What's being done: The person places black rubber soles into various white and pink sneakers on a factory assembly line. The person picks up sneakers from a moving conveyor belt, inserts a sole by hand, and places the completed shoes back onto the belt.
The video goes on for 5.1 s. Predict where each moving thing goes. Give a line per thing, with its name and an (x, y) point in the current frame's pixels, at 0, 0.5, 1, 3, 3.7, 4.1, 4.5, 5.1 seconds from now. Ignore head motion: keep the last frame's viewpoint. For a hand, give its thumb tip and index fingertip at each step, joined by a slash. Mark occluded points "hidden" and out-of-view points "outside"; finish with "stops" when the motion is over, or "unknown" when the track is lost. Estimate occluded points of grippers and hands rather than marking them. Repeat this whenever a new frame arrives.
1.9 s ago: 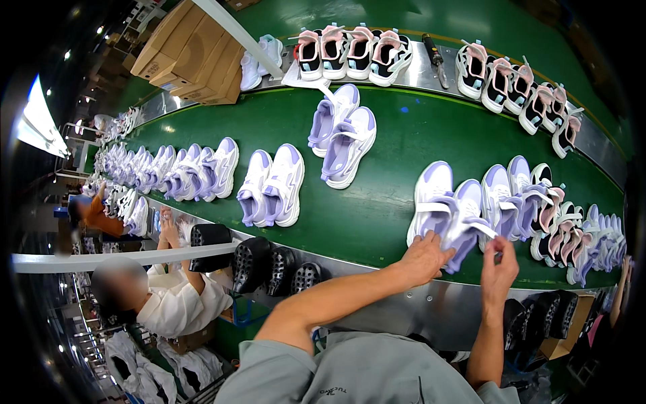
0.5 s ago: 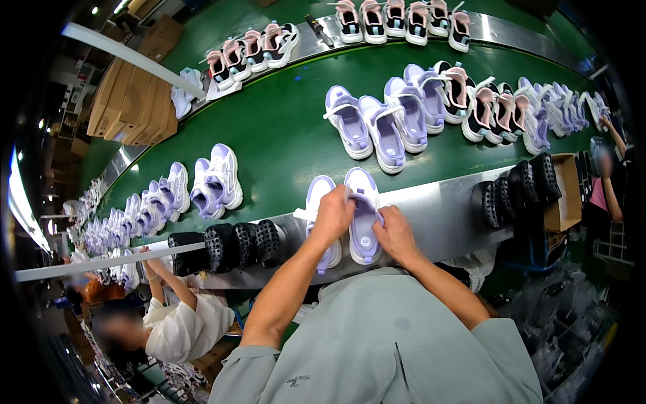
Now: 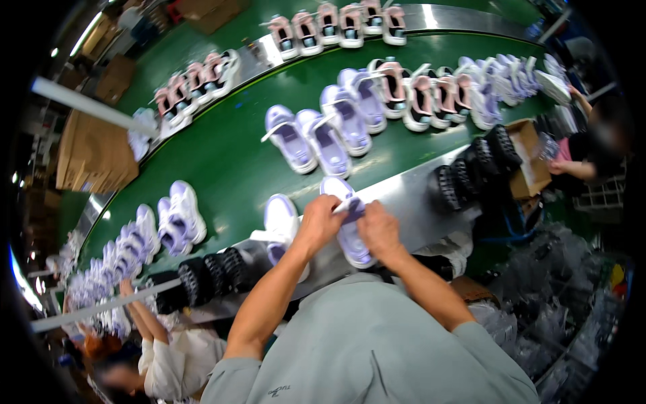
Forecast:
white and purple sneaker: (282, 227) (282, 227) (282, 227) (290, 237) (319, 225) (315, 223) (323, 216) (328, 222)
white and purple sneaker: (348, 222) (344, 220) (350, 221) (356, 221) (378, 206) stops
black perforated shoe insert: hidden (488, 158) (486, 161) (366, 233) hidden hidden hidden hidden
black perforated shoe insert: (195, 281) (195, 281) (195, 281) (195, 281) (190, 277) (319, 271) (356, 246) (348, 231)
left hand: (342, 214)/(337, 212) (329, 230)/(330, 217) (336, 219)/(335, 217) (308, 274)/(302, 270) (213, 296)/(194, 297) (311, 244)/(298, 229) (334, 222)/(322, 217) (338, 221)/(338, 217)
right hand: (361, 220)/(365, 217) (364, 226)/(369, 216) (484, 171)/(501, 172) (373, 230)/(375, 219) (320, 257)/(326, 239) (322, 279)/(325, 261) (374, 263)/(389, 252) (348, 237)/(352, 230)

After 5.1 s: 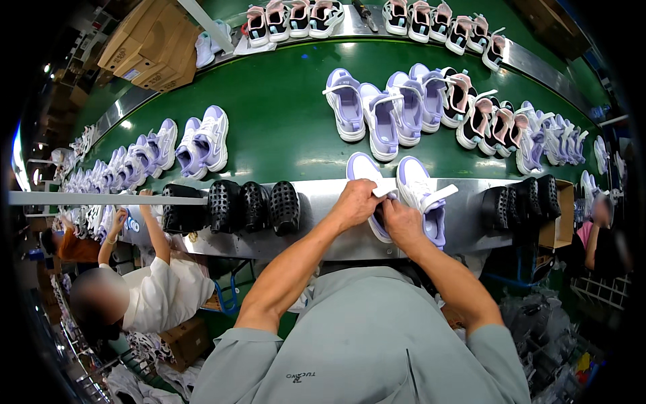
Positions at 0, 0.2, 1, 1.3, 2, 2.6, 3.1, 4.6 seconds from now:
white and purple sneaker: (369, 194) (369, 193) (378, 197) (379, 194) (380, 200) (387, 228) (391, 239) (372, 207)
white and purple sneaker: (421, 200) (421, 200) (421, 200) (421, 200) (421, 200) (421, 200) (421, 200) (453, 201)
left hand: (380, 196)/(380, 193) (378, 198)/(373, 183) (351, 210)/(350, 196) (371, 218)/(375, 205) (364, 226)/(353, 210) (349, 237)/(359, 204) (351, 244)/(359, 214) (437, 226)/(442, 215)
right hand: (381, 215)/(387, 210) (384, 214)/(392, 208) (381, 220)/(366, 211) (384, 198)/(379, 193) (392, 189)/(388, 186) (390, 216)/(398, 214) (380, 231)/(389, 226) (439, 229)/(445, 217)

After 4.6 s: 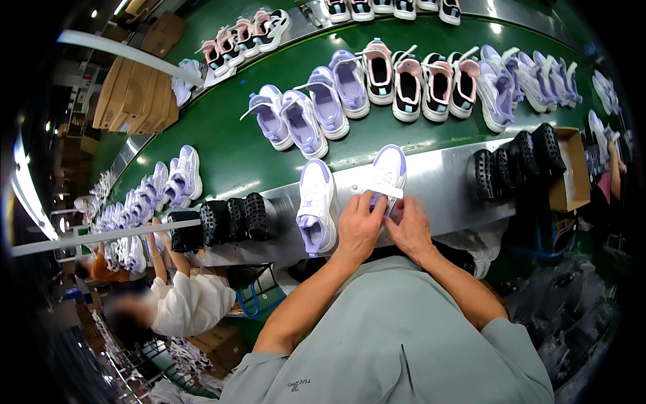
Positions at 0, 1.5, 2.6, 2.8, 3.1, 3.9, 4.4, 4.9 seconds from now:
white and purple sneaker: (317, 206) (317, 206) (335, 198) (289, 166) (197, 160) (204, 170) stops
white and purple sneaker: (386, 187) (382, 191) (371, 182) (327, 142) (219, 143) (224, 157) stops
white and purple sneaker: (271, 117) (271, 117) (271, 117) (271, 117) (271, 117) (253, 120) (325, 178) (345, 182)
white and purple sneaker: (303, 124) (303, 124) (303, 124) (303, 124) (303, 124) (283, 112) (370, 177) (398, 192)
white and purple sneaker: (327, 102) (327, 102) (327, 102) (327, 102) (327, 102) (328, 87) (320, 85) (320, 85)
white and purple sneaker: (349, 84) (349, 84) (349, 84) (349, 84) (349, 84) (351, 69) stops
black, white and pink sneaker: (378, 72) (378, 72) (378, 72) (378, 72) (375, 71) (374, 45) stops
black, white and pink sneaker: (407, 88) (407, 88) (407, 88) (407, 83) (399, 81) (399, 66) stops
left hand: (378, 215)/(378, 204) (370, 209)/(367, 216) (383, 229)/(372, 224) (336, 211)/(323, 205) (229, 182)/(221, 180) (303, 147)/(292, 136) (387, 223)/(375, 205) (378, 156)/(373, 158)
right hand: (387, 218)/(391, 204) (384, 202)/(386, 209) (402, 150)/(406, 126) (394, 117)/(390, 84) (394, 96)/(399, 84) (351, 117)/(352, 102) (391, 193)/(390, 178) (409, 188)/(411, 181)

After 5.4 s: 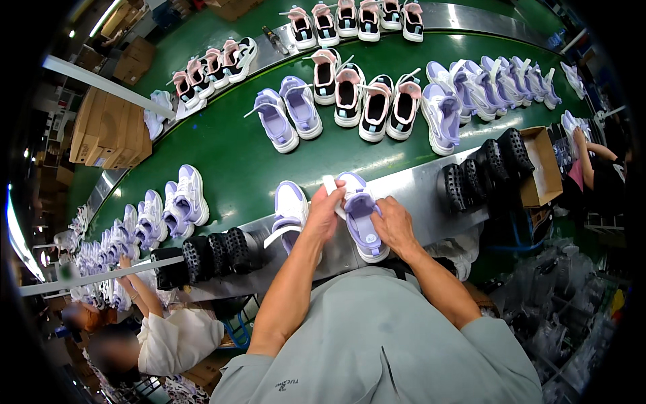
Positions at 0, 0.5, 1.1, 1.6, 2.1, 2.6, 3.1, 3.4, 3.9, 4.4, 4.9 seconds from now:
white and purple sneaker: (291, 217) (291, 217) (291, 217) (291, 217) (291, 217) (291, 217) (305, 223) (326, 207) (317, 213) (333, 204) (347, 200)
white and purple sneaker: (362, 217) (372, 204) (372, 208) (376, 207) (380, 187) (387, 194) (373, 203) (376, 198) (383, 189) stops
black perforated shoe insert: (492, 162) (492, 162) (486, 167) (404, 230) (396, 211) (388, 205) (380, 210) hidden hidden hidden hidden
black perforated shoe insert: hidden hidden hidden (203, 257) (203, 257) (203, 257) (203, 257) (203, 257) (199, 253) (331, 252) (371, 235)
left hand: (341, 187)/(343, 186) (366, 191)/(362, 203) (362, 195)/(360, 205) (376, 189)/(366, 200) (402, 193)/(391, 198) (382, 218)/(370, 186) (331, 262)/(317, 254) (343, 249)/(331, 240) (223, 273)/(202, 272) (322, 222)/(318, 214) (346, 192)/(338, 176)
right hand: (376, 214)/(378, 208) (391, 211)/(395, 202) (485, 185)/(499, 189) (413, 240)/(429, 251) (389, 221)/(401, 215) (393, 209)/(405, 202) (384, 212)/(390, 199) (396, 215)/(409, 204) (314, 236)/(323, 227) (334, 270)/(356, 235) (377, 240)/(397, 232)

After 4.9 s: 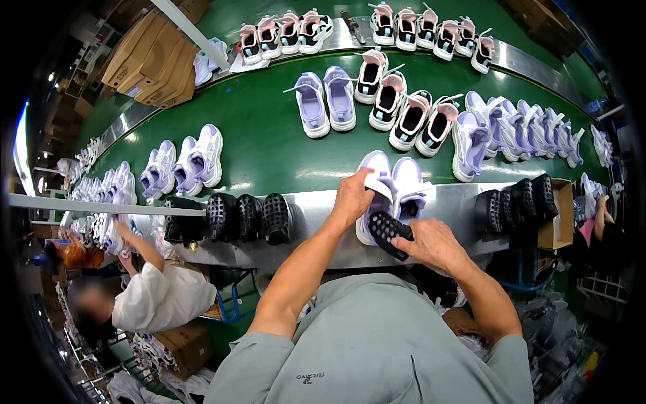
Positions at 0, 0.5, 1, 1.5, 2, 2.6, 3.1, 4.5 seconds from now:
white and purple sneaker: (374, 196) (366, 205) (367, 199) (367, 205) (371, 202) (374, 198) (268, 135) (222, 148)
white and purple sneaker: (409, 192) (409, 192) (409, 192) (409, 192) (409, 192) (413, 199) (315, 134) (243, 141)
white and purple sneaker: (312, 104) (312, 104) (312, 104) (312, 104) (312, 104) (312, 104) (312, 104) (356, 180)
white and purple sneaker: (340, 98) (340, 98) (340, 98) (340, 98) (340, 98) (340, 98) (340, 98) (390, 179)
black perforated shoe insert: (391, 234) (379, 216) (374, 215) (368, 215) (373, 214) (380, 214) (265, 147) hidden
left hand: (375, 188)/(371, 172) (373, 199)/(370, 192) (375, 197)/(371, 192) (351, 219)/(351, 203) (356, 217)/(354, 202) (386, 254)/(394, 228) (318, 188)/(303, 178) (396, 221)/(381, 215)
right hand: (396, 240)/(415, 238) (375, 233)/(387, 222) (378, 215)/(384, 210) (391, 207)/(379, 191) (377, 215)/(364, 211) (420, 215)/(429, 197) (438, 178)/(443, 163) (400, 187)/(407, 171)

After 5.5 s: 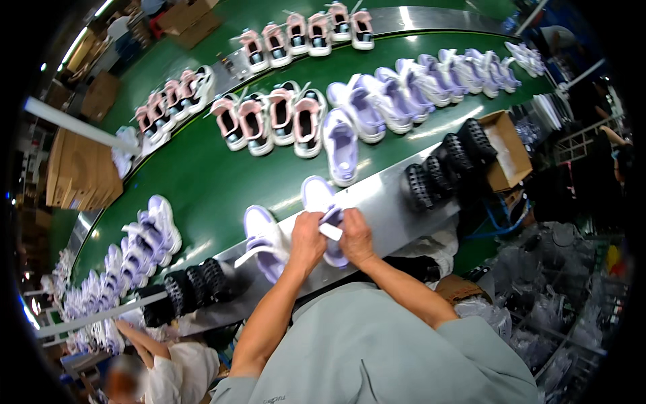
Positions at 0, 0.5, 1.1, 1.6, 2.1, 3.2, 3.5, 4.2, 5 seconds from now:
white and purple sneaker: (266, 242) (266, 242) (266, 242) (266, 242) (266, 242) (274, 242) (258, 233) (298, 224) (304, 229)
white and purple sneaker: (326, 220) (330, 224) (329, 224) (334, 217) (337, 220) (331, 207) stops
black perforated shoe insert: (456, 155) (458, 154) (360, 247) (342, 226) (352, 225) hidden hidden hidden hidden
black perforated shoe insert: (179, 295) (179, 295) (179, 295) (179, 295) (179, 295) (175, 287) (273, 259) (323, 238) (320, 233)
left hand: (323, 225)/(321, 216) (314, 230)/(312, 222) (335, 211)/(330, 222) (347, 209)/(345, 217) (344, 234)/(325, 206) (198, 303)/(181, 306) (270, 267)/(244, 254) (303, 213)/(292, 207) (303, 229)/(297, 225)
right hand: (341, 228)/(342, 219) (460, 167)/(477, 164) (373, 255)/(389, 253) (342, 237)/(351, 233) (357, 229)/(362, 215) (291, 262)/(296, 248) (280, 264)/(281, 252) (342, 251)/(354, 241) (326, 236)/(329, 224)

